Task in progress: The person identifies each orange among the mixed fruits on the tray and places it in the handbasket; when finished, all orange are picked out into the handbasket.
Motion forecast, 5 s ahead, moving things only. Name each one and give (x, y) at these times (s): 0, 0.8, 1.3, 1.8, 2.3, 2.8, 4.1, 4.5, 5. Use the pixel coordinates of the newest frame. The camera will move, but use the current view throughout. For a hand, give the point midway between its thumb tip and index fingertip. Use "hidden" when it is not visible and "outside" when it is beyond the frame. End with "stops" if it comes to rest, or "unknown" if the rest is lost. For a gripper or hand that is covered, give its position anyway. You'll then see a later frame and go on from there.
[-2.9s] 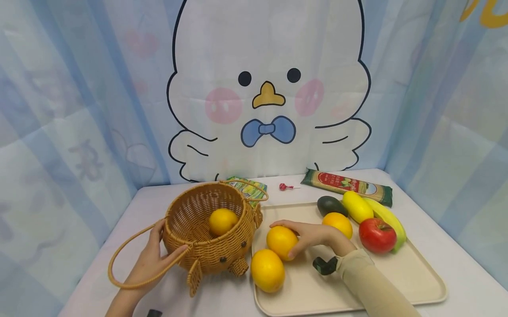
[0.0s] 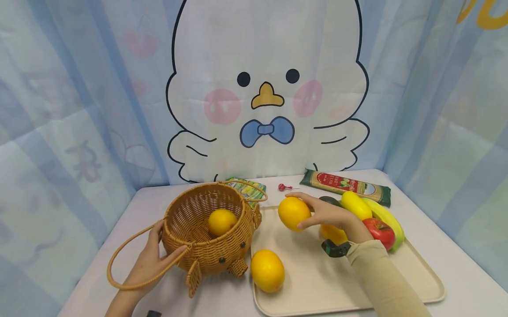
orange: (294, 213) (294, 208) (293, 207) (293, 206) (291, 204) (289, 203) (269, 196) (260, 194) (245, 193)
right hand: (292, 210) (293, 205) (291, 204) (290, 203) (289, 201) (287, 200) (267, 193) (258, 192) (244, 191)

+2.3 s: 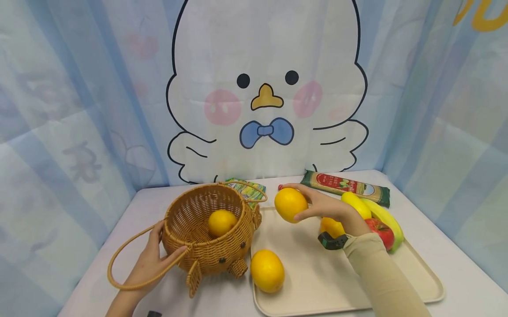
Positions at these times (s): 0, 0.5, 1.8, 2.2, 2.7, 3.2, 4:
orange: (291, 204) (289, 203) (268, 196) (260, 195) (245, 194) (236, 193) (225, 192)
right hand: (289, 202) (287, 201) (267, 193) (258, 193) (244, 192) (235, 190) (223, 190)

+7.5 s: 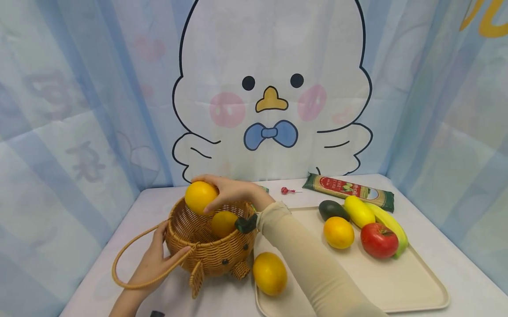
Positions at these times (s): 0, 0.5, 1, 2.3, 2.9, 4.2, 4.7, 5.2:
orange: (202, 198) (196, 205) (194, 210) (194, 217) (192, 225) (201, 237) (202, 236) (204, 240)
right hand: (200, 195) (194, 204) (192, 211) (192, 218) (190, 225) (195, 239) stops

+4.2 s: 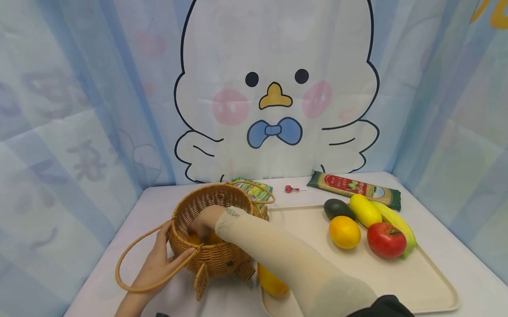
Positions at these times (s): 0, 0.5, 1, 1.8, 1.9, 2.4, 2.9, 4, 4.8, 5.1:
right hand: (199, 238) (198, 238) (197, 238) (199, 214) (202, 210) (229, 197) (257, 192) (303, 191) (333, 203) (337, 212)

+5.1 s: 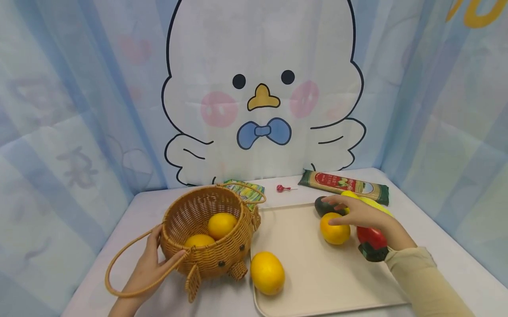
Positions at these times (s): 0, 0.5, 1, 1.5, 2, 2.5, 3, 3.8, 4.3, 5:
orange: (335, 229) (335, 229) (327, 230) (322, 233) (322, 234) (323, 218) (320, 211) (319, 207) (317, 206) (309, 203)
right hand: (326, 209) (329, 214) (323, 222) (316, 229) (316, 229) (317, 217) (314, 209) (313, 205) (311, 203) (303, 200)

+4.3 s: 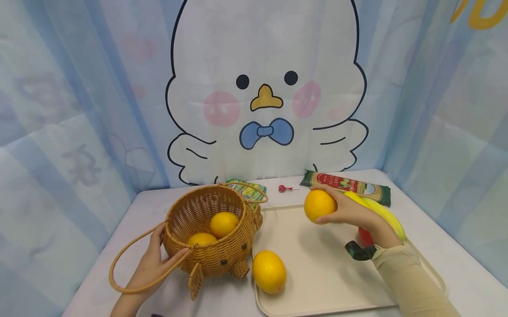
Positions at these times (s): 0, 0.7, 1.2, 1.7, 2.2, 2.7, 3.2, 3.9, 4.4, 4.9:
orange: (320, 206) (311, 202) (306, 200) (294, 196) (281, 195) (273, 195) (267, 195) (256, 196) (247, 195) (239, 194)
right hand: (313, 203) (305, 200) (300, 198) (288, 195) (275, 193) (267, 193) (261, 193) (251, 194) (242, 193) (234, 193)

